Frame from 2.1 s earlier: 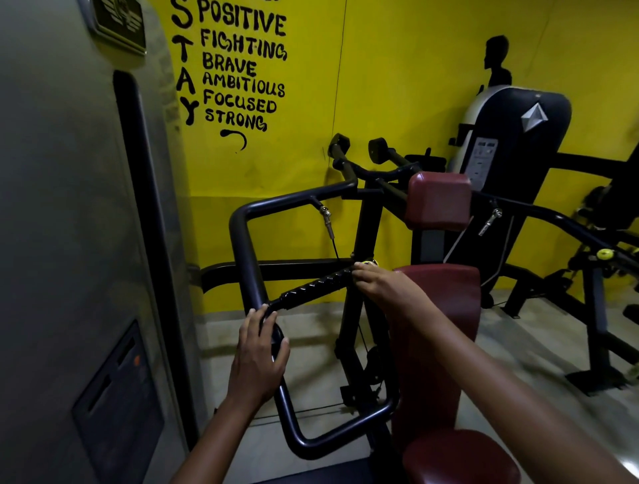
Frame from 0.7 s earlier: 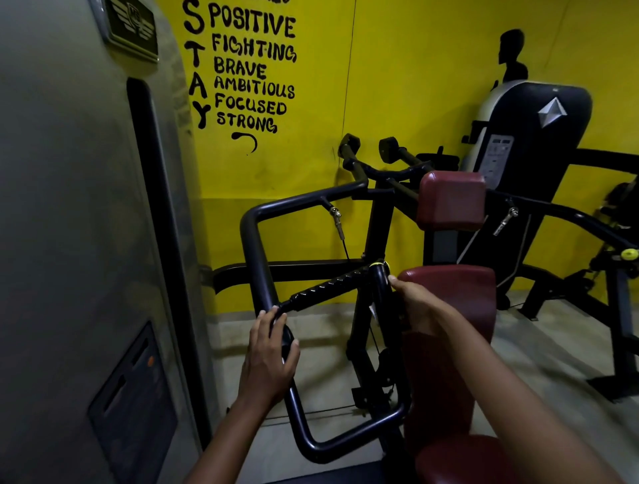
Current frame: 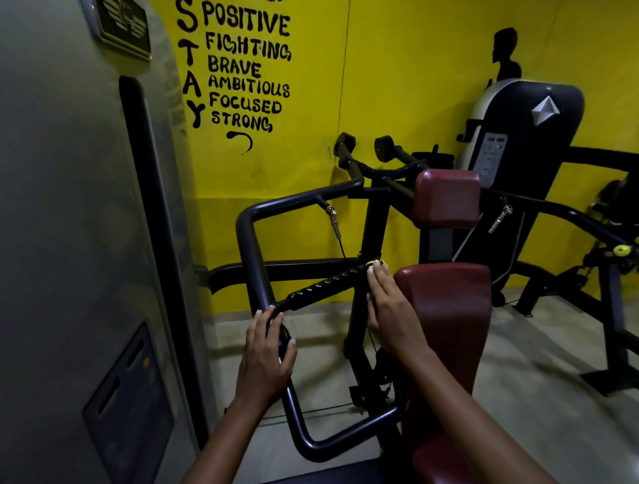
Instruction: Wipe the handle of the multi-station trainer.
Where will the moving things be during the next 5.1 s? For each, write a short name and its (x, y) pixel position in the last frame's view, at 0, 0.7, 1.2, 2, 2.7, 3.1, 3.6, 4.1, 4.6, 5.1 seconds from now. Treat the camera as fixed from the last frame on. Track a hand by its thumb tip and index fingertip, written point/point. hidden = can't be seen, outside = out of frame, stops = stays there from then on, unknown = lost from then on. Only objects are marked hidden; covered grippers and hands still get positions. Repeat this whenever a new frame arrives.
small white wipe: (375, 263) (402, 323) (351, 288) (317, 280) hidden hidden hidden hidden hidden hidden
left hand: (293, 339)/(282, 314) (293, 339)/(282, 313) (293, 329)/(275, 298) (283, 312)/(269, 281) stops
right hand: (369, 297)/(371, 266) (383, 285)/(388, 319) (361, 306)/(356, 284) (334, 289)/(321, 270) (355, 269)/(356, 278) (301, 317)/(292, 295) (355, 269)/(349, 278) (292, 297)/(284, 295) (313, 280)/(313, 282) (349, 259)/(350, 256)

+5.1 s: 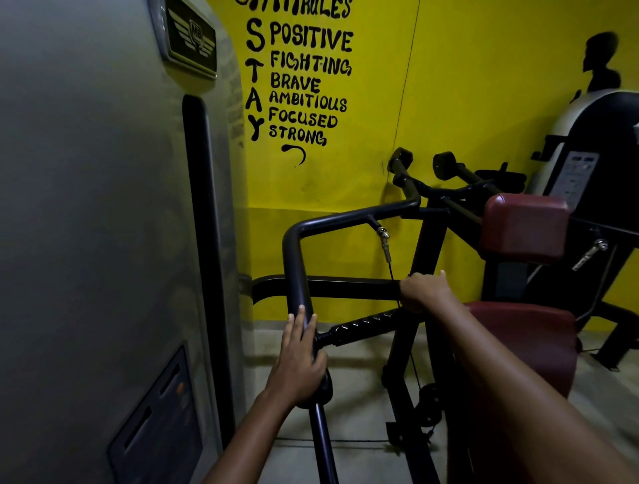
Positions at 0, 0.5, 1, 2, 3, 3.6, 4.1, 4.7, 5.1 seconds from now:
small white wipe: hidden hidden hidden (405, 318) (356, 324) (398, 307) (421, 300) (335, 325) hidden
right hand: (403, 293)/(403, 289) (341, 328)/(343, 320) (377, 319)/(371, 312) (398, 362)/(405, 327) (357, 374)/(353, 337) (395, 361)/(398, 320) (415, 349)/(421, 309) (341, 350)/(336, 335) (334, 326)/(337, 319)

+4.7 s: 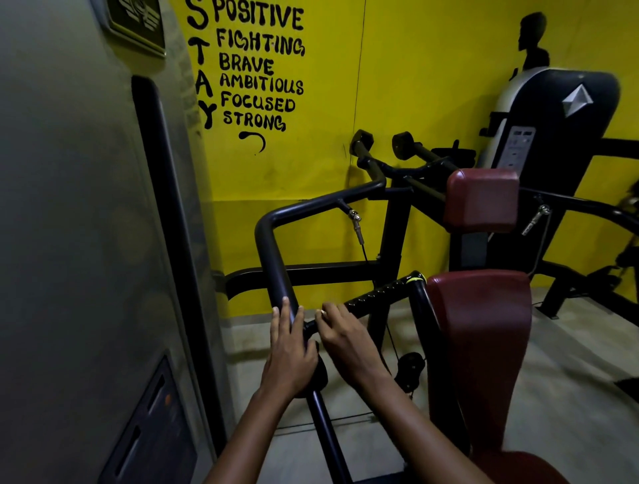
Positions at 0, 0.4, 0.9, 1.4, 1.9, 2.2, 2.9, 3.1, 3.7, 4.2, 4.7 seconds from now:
small white wipe: (321, 311) hidden hidden hidden hidden hidden (362, 281) (352, 283) (350, 345) outside hidden
left hand: (309, 333)/(300, 299) (309, 333)/(300, 300) (308, 332)/(301, 298) (306, 332)/(300, 300) (307, 331)/(300, 300) (309, 331)/(302, 301) (308, 328)/(298, 300) (308, 322)/(294, 298) (301, 392)/(285, 356) unknown
right hand: (331, 336)/(324, 321) (320, 313)/(323, 306) (347, 294)/(359, 295) (345, 311)/(337, 310) (351, 302)/(349, 303) (340, 291)/(368, 297) (364, 279)/(358, 275) (357, 281)/(355, 278) (358, 341)/(351, 331) outside unknown

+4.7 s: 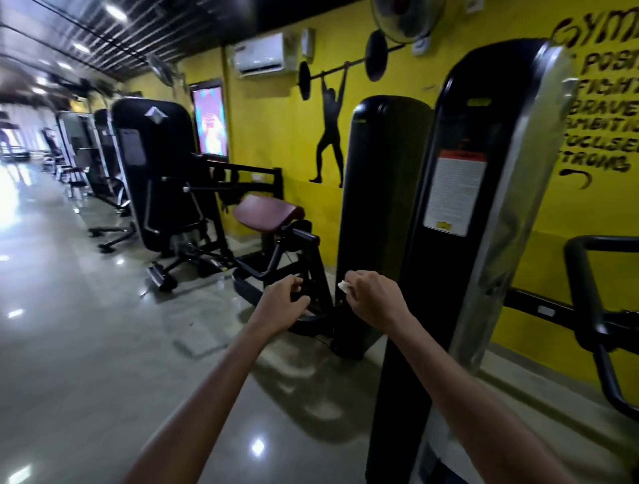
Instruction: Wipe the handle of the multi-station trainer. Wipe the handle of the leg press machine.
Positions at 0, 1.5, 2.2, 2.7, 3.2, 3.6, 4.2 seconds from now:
small white wipe: (343, 286) (190, 205) (210, 197) (217, 195) (232, 197) (231, 205) (222, 232)
left hand: (304, 293)/(298, 276) (167, 215)/(165, 208) (188, 204)/(189, 200) (201, 199)/(205, 196) (214, 200)/(220, 199) (223, 205)/(230, 203) (223, 225)/(232, 227)
right hand: (344, 283)/(350, 289) (194, 206)/(196, 208) (210, 197)/(212, 199) (217, 194)/(219, 197) (232, 198)/(232, 199) (230, 206)/(228, 207) (220, 231)/(221, 234)

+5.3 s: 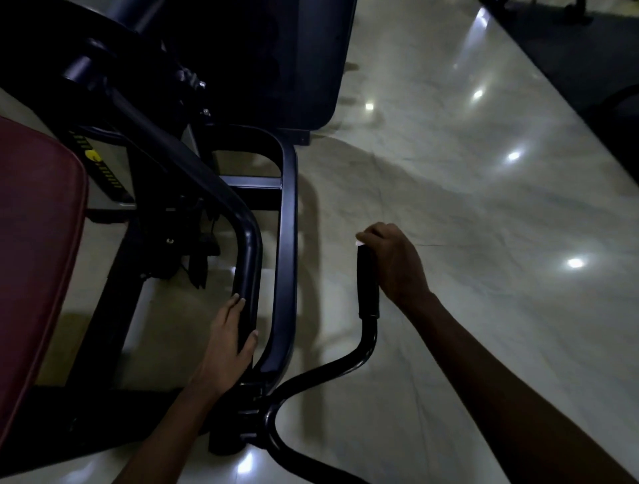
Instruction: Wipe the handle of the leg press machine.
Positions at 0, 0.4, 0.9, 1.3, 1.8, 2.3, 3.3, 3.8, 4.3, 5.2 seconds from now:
small white wipe: (359, 242) (361, 256) (363, 281) (361, 288) (362, 304) (375, 239) (380, 248) (382, 271) (382, 316) (382, 286)
right hand: (370, 257)/(361, 241) (372, 283)/(364, 257) (368, 311)/(363, 288) (369, 312)/(364, 293) (374, 319)/(364, 301) (378, 242)/(370, 239) (389, 255)/(378, 246) (386, 277)/(381, 273) (392, 316)/(388, 312) (386, 292)/(379, 281)

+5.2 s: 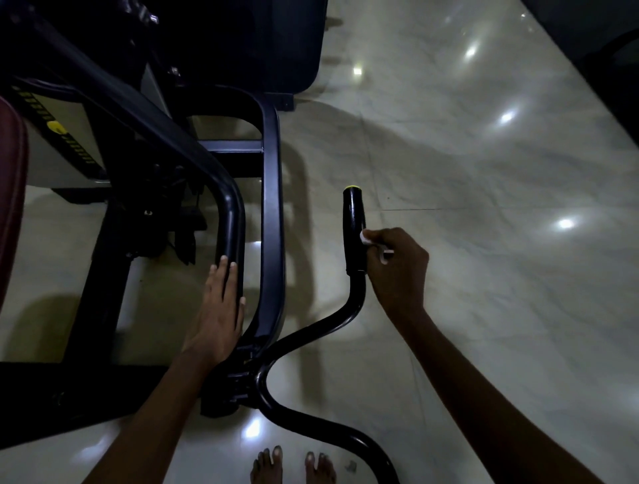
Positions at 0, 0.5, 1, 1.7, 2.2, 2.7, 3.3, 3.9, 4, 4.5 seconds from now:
small white wipe: (369, 240) (373, 207) (369, 208) (375, 204) (368, 225) (349, 219) hidden hidden hidden hidden
right hand: (373, 247)/(366, 235) (381, 215)/(373, 204) (371, 212)/(363, 209) (381, 209)/(373, 202) (378, 239)/(369, 227) (359, 245)/(351, 222) (353, 210)/(347, 210) (339, 263)/(339, 268) (337, 225)/(331, 228) (328, 247)/(348, 250)

